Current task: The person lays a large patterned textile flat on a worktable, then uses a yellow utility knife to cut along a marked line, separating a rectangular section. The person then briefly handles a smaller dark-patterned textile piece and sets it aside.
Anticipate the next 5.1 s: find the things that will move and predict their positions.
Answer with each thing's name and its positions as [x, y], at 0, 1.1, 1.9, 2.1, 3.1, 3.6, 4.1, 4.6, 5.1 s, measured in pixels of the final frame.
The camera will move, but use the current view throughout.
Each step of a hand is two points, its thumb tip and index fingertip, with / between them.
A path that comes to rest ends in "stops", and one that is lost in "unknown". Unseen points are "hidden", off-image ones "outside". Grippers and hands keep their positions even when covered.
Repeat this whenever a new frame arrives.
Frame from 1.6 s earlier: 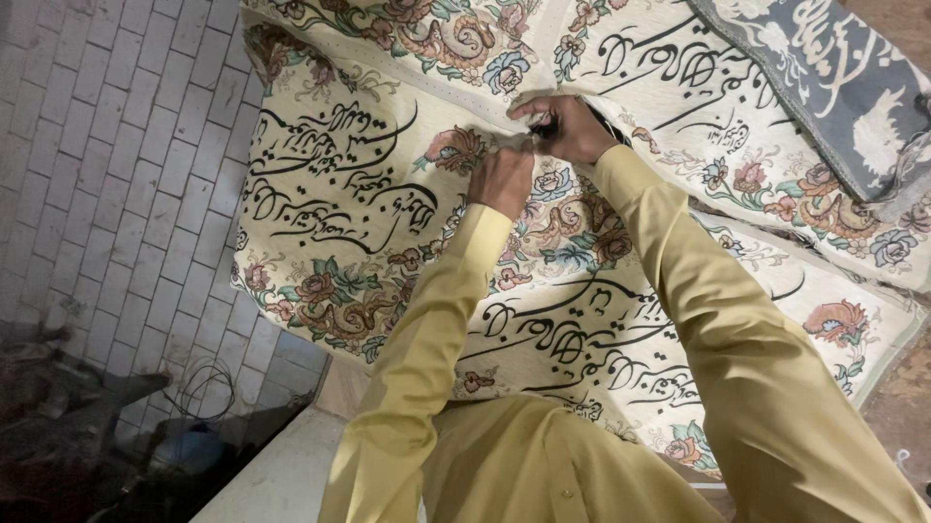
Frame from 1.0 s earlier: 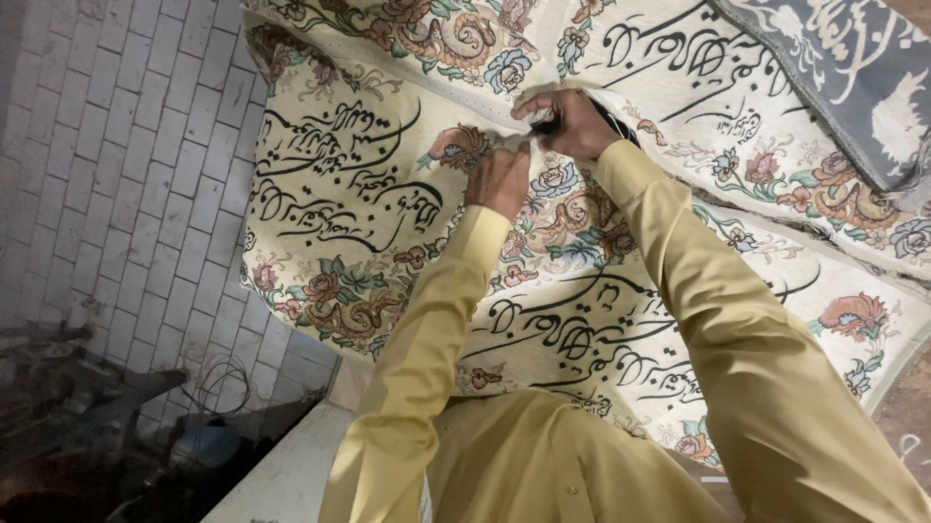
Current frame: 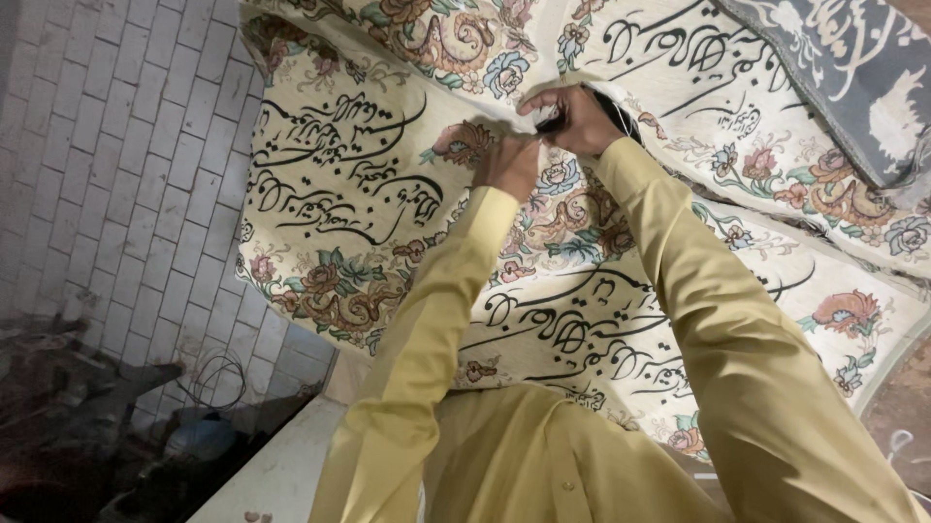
yellow utility knife: [525, 137] [488, 188] [464, 225] [461, 248] [360, 344] [373, 330] [362, 336] [402, 307] [485, 220]
large cream floral calligraphy textile: [544, 109] [538, 123] [529, 113] [535, 115] [514, 111] [527, 96] [548, 89] [535, 111] [530, 102]
left hand: [530, 147]/[534, 148] [485, 189]/[497, 159] [486, 237]/[467, 206] [483, 262]/[451, 227] [376, 319]/[357, 326] [394, 310]/[377, 312] [376, 326]/[356, 313] [412, 309]/[403, 297] [488, 239]/[480, 195]
right hand: [547, 144]/[521, 115] [551, 137]/[531, 87] [521, 152]/[509, 97] [526, 148]/[520, 91] [570, 403]/[556, 348] [626, 390]/[606, 369] [601, 323]/[608, 304] [525, 165]/[520, 117] [527, 136]/[519, 113]

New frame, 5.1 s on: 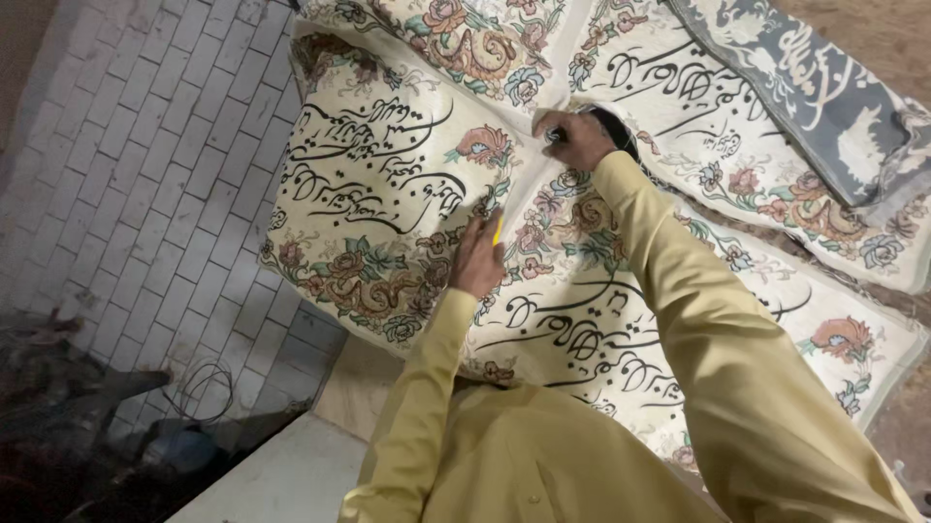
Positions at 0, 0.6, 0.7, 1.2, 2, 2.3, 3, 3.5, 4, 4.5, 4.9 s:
yellow utility knife: [498, 228] [527, 181] [531, 177] [523, 185] [541, 166] [536, 168] [539, 166] [537, 163] [532, 168] [537, 157] [534, 160]
left hand: [499, 246]/[494, 205] [535, 199]/[539, 166] [538, 195]/[543, 162] [530, 215]/[533, 174] [542, 187]/[550, 153] [541, 193]/[543, 152] [544, 186]/[551, 149] [542, 189]/[544, 149] [541, 193]/[542, 159] [539, 178]/[552, 153] [541, 183]/[549, 161]
right hand: [540, 155]/[534, 134] [551, 170]/[528, 147] [553, 164]/[530, 147] [555, 163]/[530, 147] [566, 163]/[535, 145] [565, 162]/[534, 145] [552, 161]/[533, 144] [558, 159]/[529, 143] [540, 163]/[527, 147] [548, 158]/[526, 142] [553, 158]/[528, 140]

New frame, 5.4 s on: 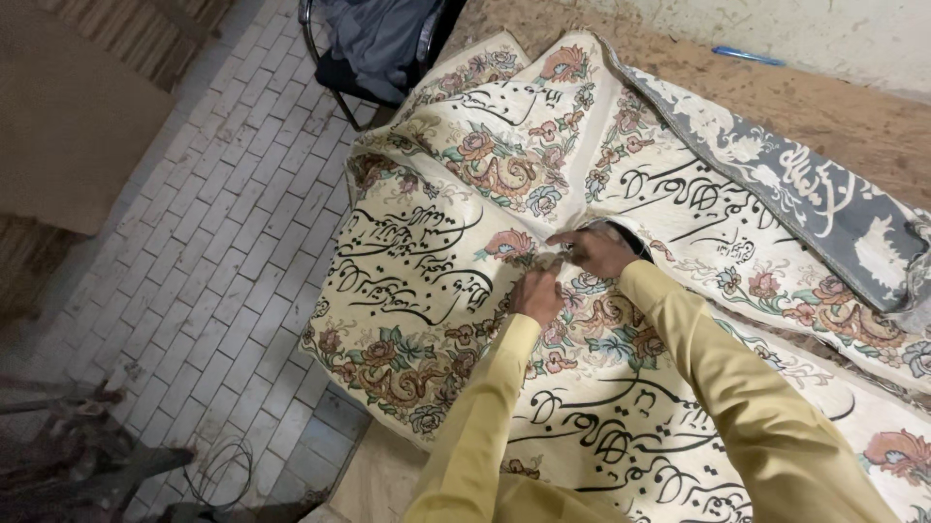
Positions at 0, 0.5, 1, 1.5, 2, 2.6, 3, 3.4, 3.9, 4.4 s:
yellow utility knife: [550, 267] [550, 265] [556, 259] [556, 257] [531, 283] [510, 315] [507, 317] [513, 310] [528, 286] [529, 279]
left hand: [554, 285]/[560, 255] [558, 279]/[564, 249] [558, 278]/[564, 260] [561, 281]/[567, 267] [539, 314]/[545, 277] [510, 326]/[515, 301] [508, 326]/[511, 298] [514, 320]/[517, 294] [533, 301]/[541, 276] [534, 300]/[545, 274]
right hand: [567, 264]/[548, 245] [580, 259]/[550, 238] [562, 258]/[548, 240] [570, 258]/[550, 236] [572, 262]/[546, 235] [548, 269]/[541, 239] [548, 272]/[531, 238] [556, 271]/[537, 236] [560, 274]/[530, 228] [550, 281]/[523, 256]

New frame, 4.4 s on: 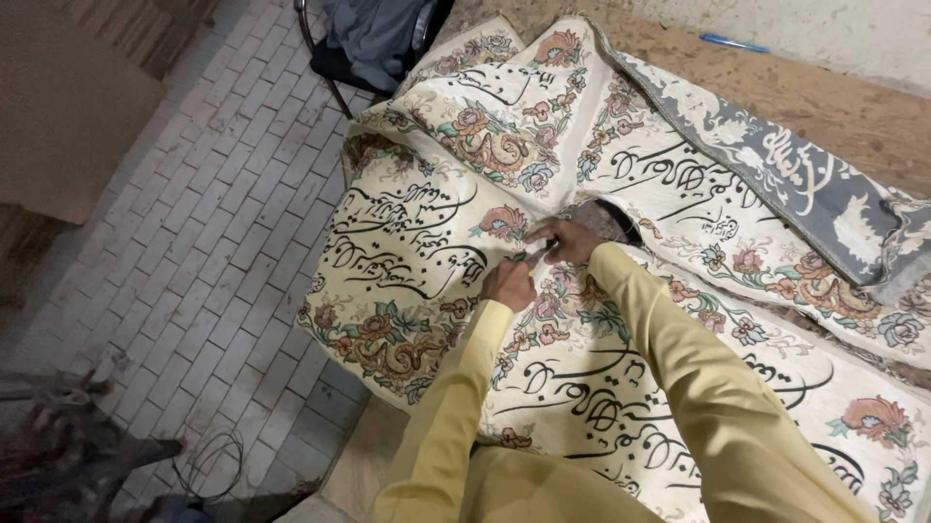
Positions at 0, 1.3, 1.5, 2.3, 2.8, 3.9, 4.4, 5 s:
yellow utility knife: [522, 261] [490, 320] [471, 336] [480, 336] [501, 319] [492, 331] [491, 330] [476, 339]
large cream floral calligraphy textile: [556, 211] [561, 206] [561, 213] [573, 214] stops
left hand: [526, 281]/[538, 256] [482, 344]/[498, 314] [471, 342]/[477, 310] [482, 356]/[488, 325] [504, 338]/[511, 306] [494, 351]/[503, 325] [491, 352]/[505, 320] [477, 362]/[489, 343]
right hand: [542, 263]/[516, 238] [554, 253]/[526, 231] [527, 296]/[511, 252] [522, 314]/[502, 287] [525, 309]/[500, 282] [528, 313]/[499, 281] [524, 310]/[496, 283] [525, 304]/[496, 278]

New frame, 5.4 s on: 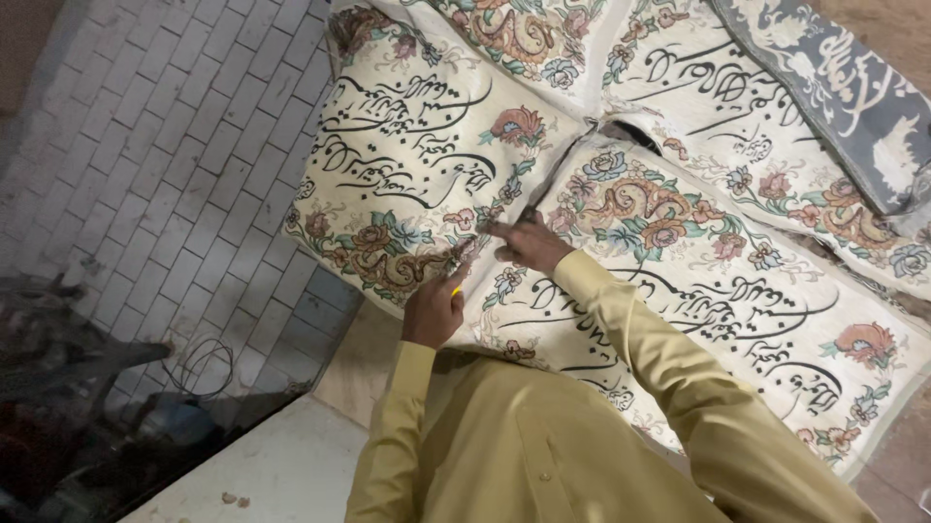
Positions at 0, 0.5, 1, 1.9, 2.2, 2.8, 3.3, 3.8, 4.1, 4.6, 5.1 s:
yellow utility knife: [457, 289] [466, 280] [477, 270] [492, 249] [491, 246] [431, 319] [439, 319] [465, 293] [476, 281] [460, 300] [411, 309]
large cream floral calligraphy textile: [591, 123] [593, 122] [596, 121] [597, 119] [595, 117] [598, 120] [606, 116] [608, 112] [603, 115] [601, 116] [602, 124]
left hand: [456, 294]/[465, 264] [468, 292]/[479, 259] [480, 292]/[491, 258] [492, 268]/[499, 250] [486, 269]/[495, 252] [433, 324]/[441, 291] [441, 333]/[451, 301] [467, 312]/[478, 279] [478, 301]/[487, 277] [463, 322]/[475, 292] [430, 311]/[409, 300]
right hand: [499, 259]/[481, 231] [514, 251]/[488, 232] [517, 249]/[488, 229] [522, 249]/[488, 227] [521, 249]/[485, 225] [496, 275]/[475, 232] [482, 288]/[471, 251] [495, 279]/[470, 251] [498, 279]/[472, 254] [504, 281]/[470, 254] [475, 300]/[461, 251]

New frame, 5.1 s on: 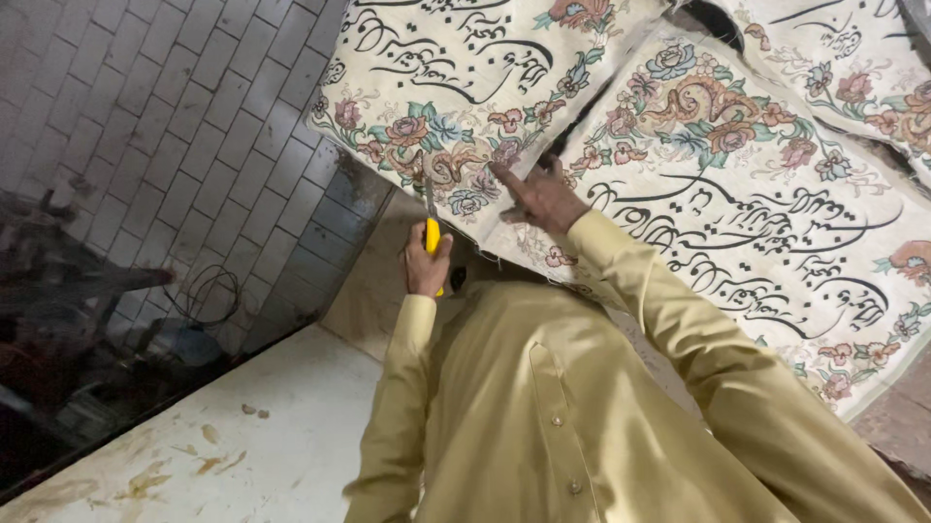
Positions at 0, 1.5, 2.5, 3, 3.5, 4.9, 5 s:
yellow utility knife: [432, 230] [479, 239] [475, 230] [481, 237] [487, 227] [480, 271] [455, 237]
large cream floral calligraphy textile: [663, 13] [626, 68] [622, 70] [624, 58] [625, 52] [631, 52] [666, 6]
left hand: [451, 232]/[430, 220] [479, 254]/[480, 238] [483, 244]/[482, 219] [481, 249]/[483, 224] [485, 241]/[491, 222] [473, 288]/[475, 272] [459, 242]/[456, 219]
right hand: [501, 220]/[490, 164] [514, 221]/[479, 204] [538, 178]/[495, 159] [510, 215]/[490, 188] [515, 219]/[487, 192] [513, 175]/[493, 150] [519, 179]/[514, 145]

